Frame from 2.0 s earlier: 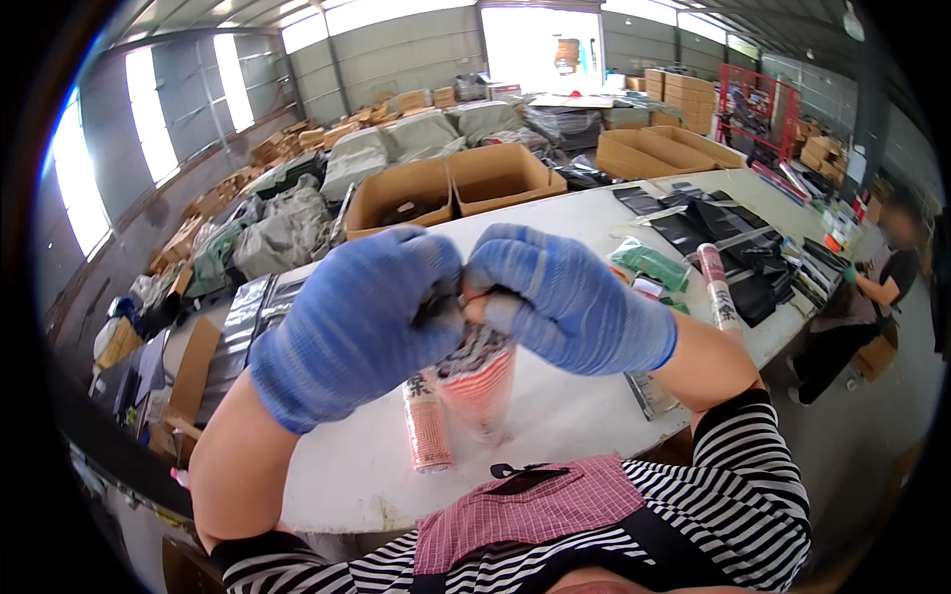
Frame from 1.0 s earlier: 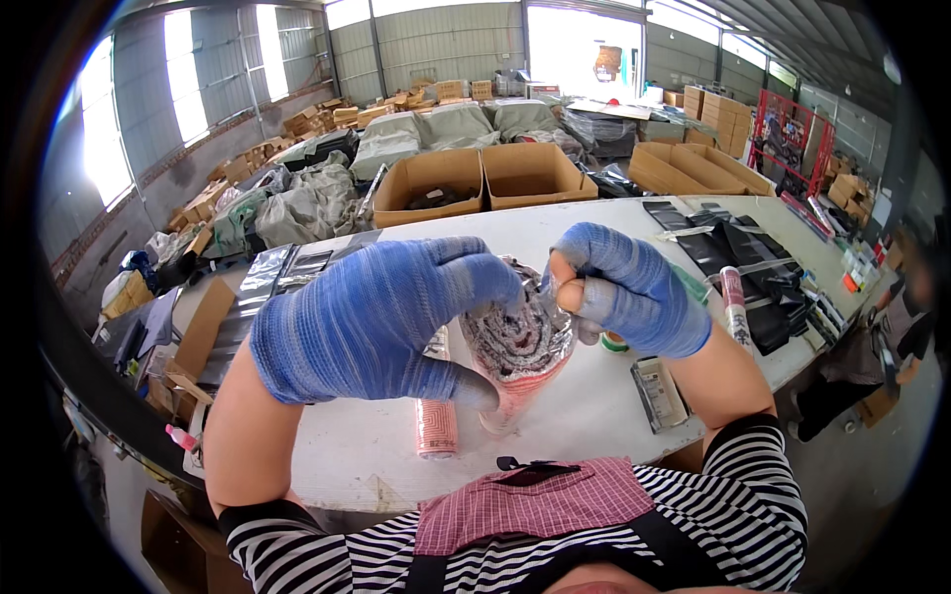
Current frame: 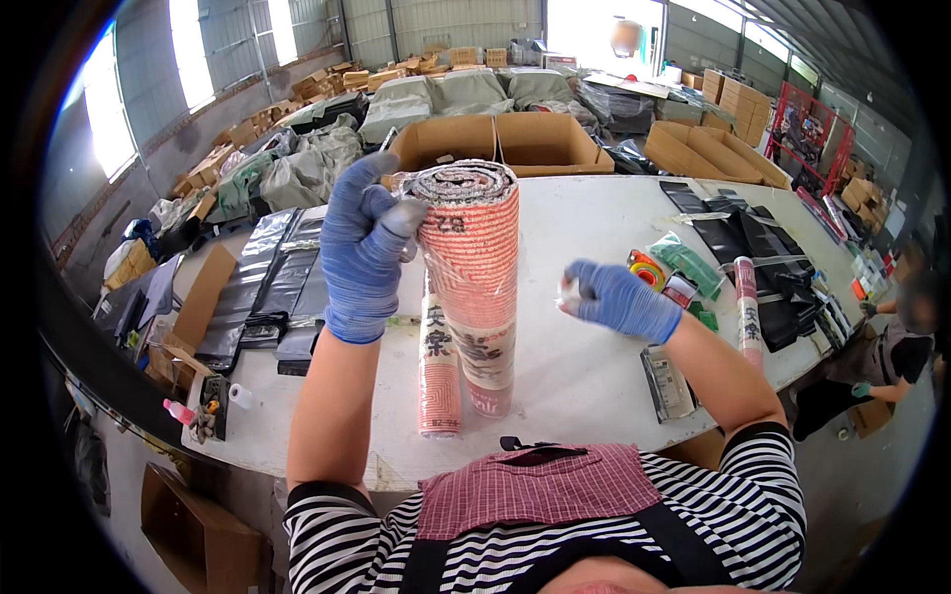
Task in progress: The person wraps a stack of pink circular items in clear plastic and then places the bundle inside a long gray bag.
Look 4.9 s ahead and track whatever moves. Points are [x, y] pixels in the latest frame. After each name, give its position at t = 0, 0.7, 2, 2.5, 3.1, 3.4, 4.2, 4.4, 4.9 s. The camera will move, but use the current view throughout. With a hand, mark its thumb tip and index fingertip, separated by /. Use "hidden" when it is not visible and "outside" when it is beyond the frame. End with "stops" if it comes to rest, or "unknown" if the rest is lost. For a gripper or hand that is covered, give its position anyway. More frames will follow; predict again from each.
red and pink printed mat: [475, 290] [493, 290] [569, 327] [568, 302] [523, 337] stops
clear plastic sleeve: [481, 312] [493, 338] [504, 392] [520, 372] [572, 323] [614, 317] [505, 426] [459, 415] [368, 419]
left hand: [418, 206]/[391, 158] [422, 188]/[443, 174] [492, 400]/[476, 363] [536, 330]/[531, 334] [542, 386]/[546, 359] [545, 427]/[550, 430] [498, 405]/[503, 393] [432, 388]/[442, 383] [365, 411]/[358, 413]
right hand: [566, 307]/[567, 289] [545, 259]/[533, 263] [520, 415]/[520, 408] [529, 379]/[531, 381] [609, 348]/[594, 339] [645, 288]/[643, 283] [510, 399]/[496, 402] [474, 402]/[468, 404] [435, 385]/[436, 379]

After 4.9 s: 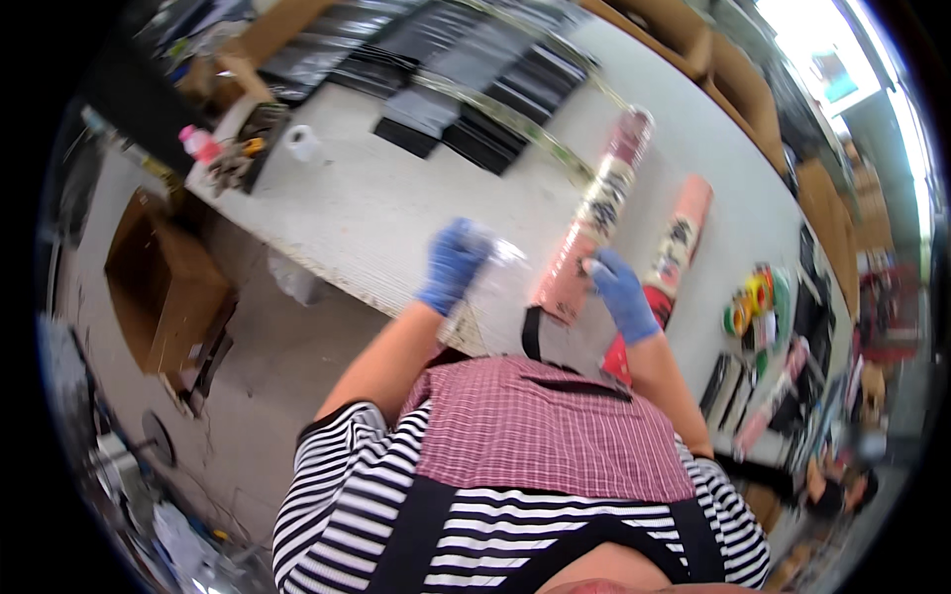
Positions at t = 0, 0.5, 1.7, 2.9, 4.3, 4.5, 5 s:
red and pink printed mat: [599, 212] [600, 213] [741, 314] [711, 291] [673, 208] [640, 187] [527, 132]
clear plastic sleeve: [599, 212] [601, 214] [801, 345] [806, 352] [739, 286] [690, 259] [578, 315]
left hand: [490, 244]/[479, 241] [326, 456]/[317, 453] [826, 455]/[885, 388] [845, 467]/[880, 387] [837, 348]/[835, 221] [865, 253]/[863, 185] outside
right hand: [592, 271]/[589, 260] [579, 298]/[558, 271] [820, 445]/[896, 392] [846, 448]/[883, 412] [837, 312]/[836, 313] [775, 290]/[776, 284] [637, 441]/[632, 443]

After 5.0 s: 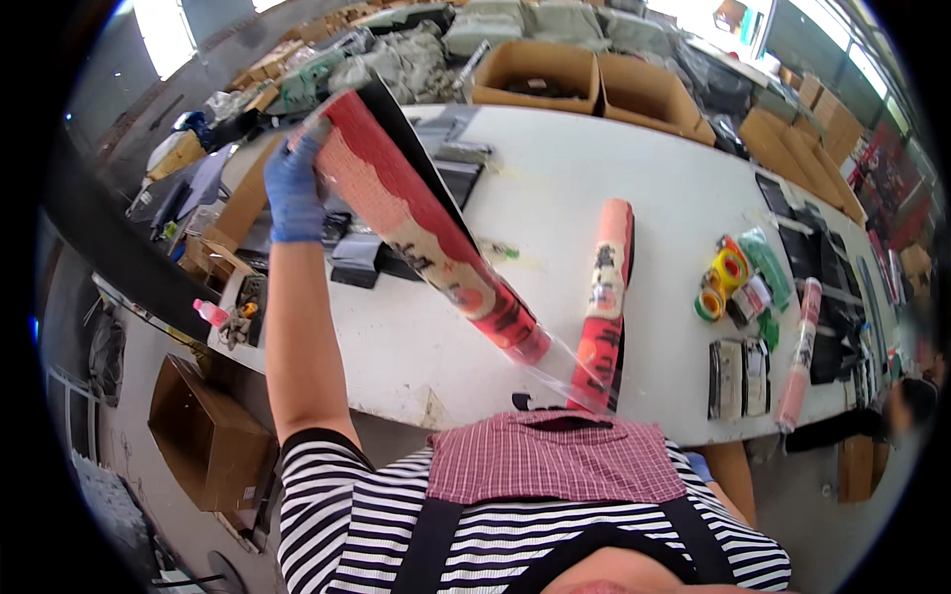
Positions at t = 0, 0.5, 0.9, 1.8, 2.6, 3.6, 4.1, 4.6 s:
red and pink printed mat: [431, 245] [491, 238] [491, 238] [491, 238] [493, 249] [452, 317] [494, 335] [502, 334]
clear plastic sleeve: [562, 371] [650, 425] [602, 358] [645, 423] [702, 454] hidden hidden hidden
clear plastic film strip: hidden hidden hidden hidden hidden [451, 320] [490, 336] [489, 338]
left hand: [318, 124]/[318, 123] [579, 279]/[593, 244] [577, 367]/[577, 370] [648, 416]/[648, 418] [532, 297]/[486, 284] [413, 372]/[403, 358] [470, 405]/[442, 369] [473, 409]/[450, 371]
right hand: [673, 458]/[672, 462] [656, 443]/[659, 446] [641, 336]/[632, 330] [641, 429]/[662, 403] [703, 445]/[698, 455] [517, 363]/[517, 361] [513, 346]/[514, 343] [504, 342]/[484, 330]

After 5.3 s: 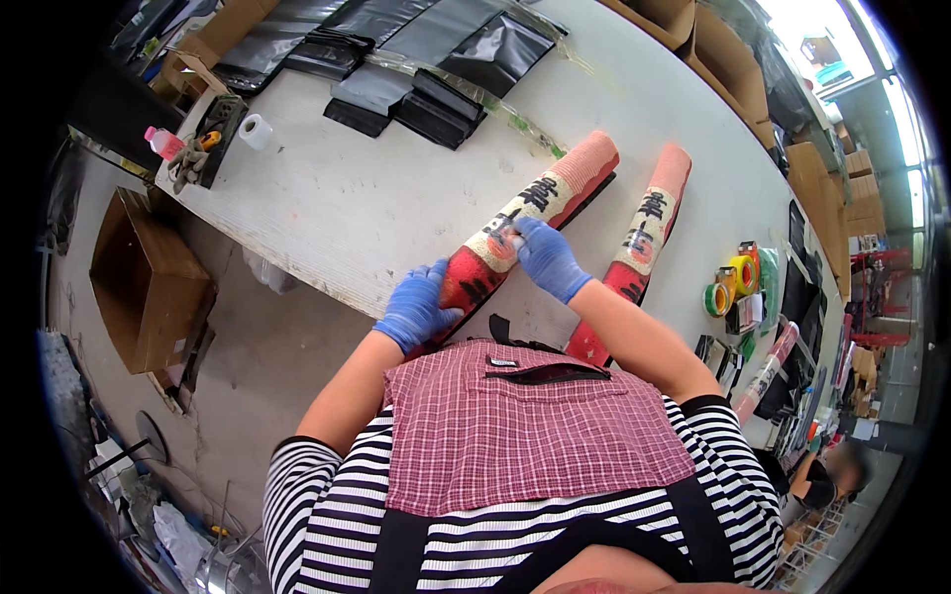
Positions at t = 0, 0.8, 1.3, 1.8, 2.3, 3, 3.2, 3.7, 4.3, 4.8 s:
red and pink printed mat: [637, 252] [637, 252] [637, 252] [637, 252] [637, 252] [637, 252] [637, 252] [637, 252] [617, 278] [615, 384]
red and pink printed mat: [505, 238] [519, 215] [530, 216] [530, 216] [523, 209] [617, 192] [646, 162] [616, 173] [653, 157] [600, 205]
clear plastic film strip: [505, 235] [886, 391] [722, 381] [616, 420] hidden hidden hidden hidden hidden hidden
left hand: [454, 309]/[439, 256] [489, 271]/[489, 227] [608, 383]/[602, 376] [636, 376]/[648, 369] [439, 218]/[436, 156] [488, 160]/[495, 130] [568, 245]/[560, 221] [571, 237]/[599, 203] [640, 186]/[635, 175] [527, 286]/[543, 265]

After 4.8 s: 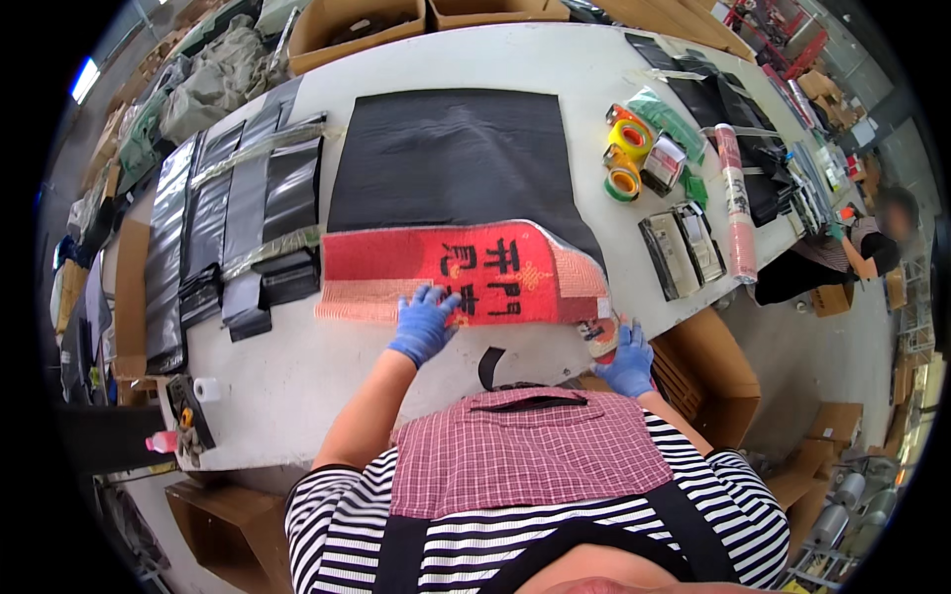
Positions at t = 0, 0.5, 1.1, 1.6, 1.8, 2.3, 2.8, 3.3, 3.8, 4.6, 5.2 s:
red and pink printed mat: [600, 336] [675, 337] [515, 213] [424, 313] [449, 304] [469, 311] [462, 309] [464, 306] [473, 269] hidden hidden
red and pink printed mat: [458, 215] [456, 222] [451, 228] [439, 217] [454, 211] [475, 217] [461, 220] [461, 217] [464, 208] [461, 243] [475, 347]
left hand: [455, 332]/[454, 305] [442, 334]/[446, 302] [409, 338]/[405, 308] [409, 348]/[405, 326] [405, 349]/[401, 330] [318, 317]/[302, 307] [309, 295]/[307, 294] [427, 341]/[435, 303] [416, 287]/[429, 262] [404, 264]/[420, 209] [424, 399]/[409, 346]
right hand: [598, 366]/[627, 317] [714, 398]/[721, 354] [642, 300]/[643, 232] [511, 327]/[486, 282] [510, 323]/[487, 282] [566, 295]/[579, 269] [600, 292]/[604, 284] [602, 290]/[602, 283] [514, 339]/[498, 323] [513, 257]/[496, 226] [558, 349]/[535, 318]

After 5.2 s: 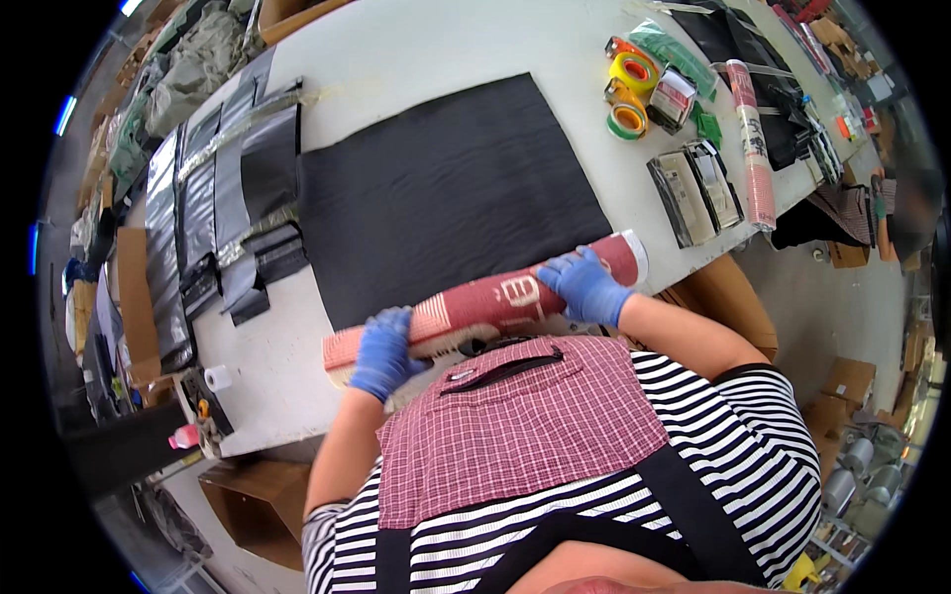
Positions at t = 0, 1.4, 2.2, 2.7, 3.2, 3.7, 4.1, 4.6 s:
red and pink printed mat: [478, 303] [474, 280] [473, 225] [440, 218] [509, 276] [495, 231] [486, 229] [490, 250]
left hand: [427, 362]/[408, 309] [395, 330]/[373, 308] [398, 267]/[397, 233] [409, 264]/[392, 223] [453, 302]/[445, 267] [454, 276]/[427, 234] [445, 251]/[428, 231] [431, 266]/[409, 251]
right hand: [566, 304]/[541, 271] [581, 247]/[570, 226] [528, 233]/[510, 193] [523, 205]/[508, 177] [562, 275]/[564, 236] [534, 189]/[549, 190] [570, 162]/[578, 167] [581, 177]/[587, 180]

